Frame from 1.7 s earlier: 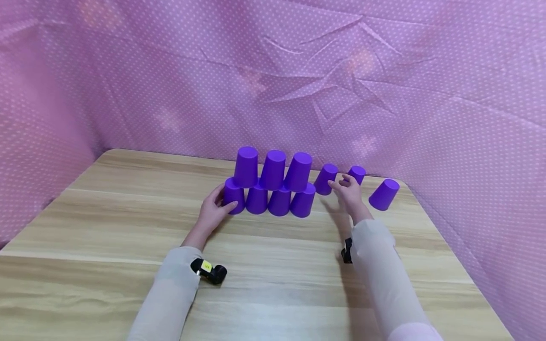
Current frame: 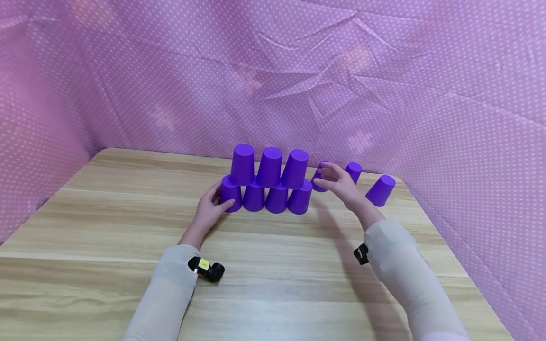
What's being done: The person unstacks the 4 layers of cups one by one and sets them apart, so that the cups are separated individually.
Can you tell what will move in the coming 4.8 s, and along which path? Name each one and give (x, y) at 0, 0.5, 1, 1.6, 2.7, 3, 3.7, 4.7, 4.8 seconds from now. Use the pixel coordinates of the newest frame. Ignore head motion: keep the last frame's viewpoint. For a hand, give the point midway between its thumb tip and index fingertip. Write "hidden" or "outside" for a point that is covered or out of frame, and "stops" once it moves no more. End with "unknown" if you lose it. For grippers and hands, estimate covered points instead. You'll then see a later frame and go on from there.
purple plastic cup: (295, 169) (295, 169) (295, 169) (298, 169) (327, 179) (337, 184) (359, 195) (392, 204) (396, 206)
right hand: (314, 172) (302, 163) (294, 161) (297, 160) (327, 171) (337, 176) (357, 187) (392, 197) (395, 198)

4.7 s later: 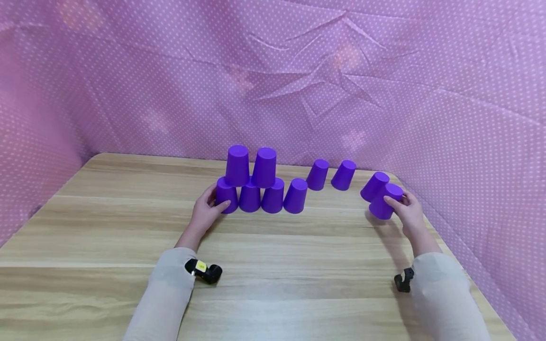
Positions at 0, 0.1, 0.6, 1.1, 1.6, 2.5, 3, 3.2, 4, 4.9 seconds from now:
purple plastic cup: (386, 201) (390, 202) (400, 206) (406, 206) stops
right hand: (386, 193) (389, 194) (400, 196) (408, 196) (410, 194) (407, 192) (404, 192) (404, 193) (408, 199) (408, 202)

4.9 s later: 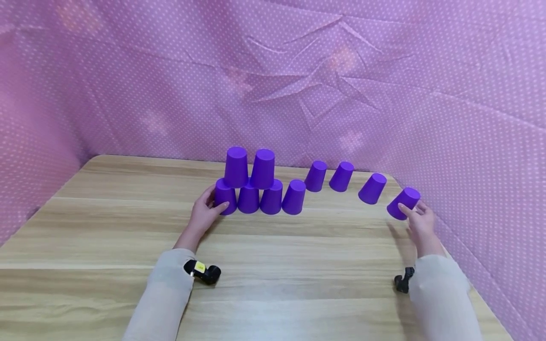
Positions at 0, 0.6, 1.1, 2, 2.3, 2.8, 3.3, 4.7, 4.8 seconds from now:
right hand: (404, 202) (401, 200) (388, 190) (354, 179) (342, 175) (321, 168) (306, 164) (266, 158) (264, 158)

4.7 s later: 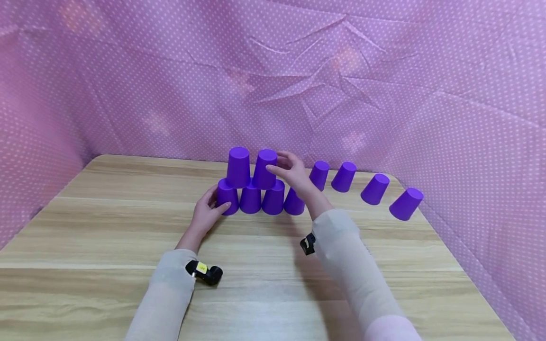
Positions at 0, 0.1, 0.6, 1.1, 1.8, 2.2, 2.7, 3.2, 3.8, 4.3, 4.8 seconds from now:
purple plastic cup: (264, 170) (264, 170) (265, 169) (268, 168) (292, 169) (307, 170) (328, 176) (348, 184) (377, 200) (394, 209) (415, 219)
right hand: (269, 160) (267, 160) (263, 158) (267, 157) (293, 159) (309, 160) (330, 166) (350, 176) (378, 189) (398, 200) (418, 209)

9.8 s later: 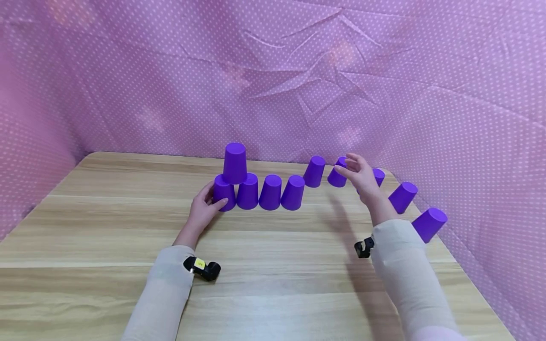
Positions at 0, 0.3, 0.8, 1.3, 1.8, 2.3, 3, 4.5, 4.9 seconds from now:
purple plastic cup: (235, 163) (235, 163) (235, 163) (235, 163) (235, 163) (235, 163) (234, 164) (273, 164) (292, 173)
right hand: (338, 161) (322, 163) (298, 163) (274, 160) (250, 159) (234, 154) (231, 153) (274, 154) (294, 164)

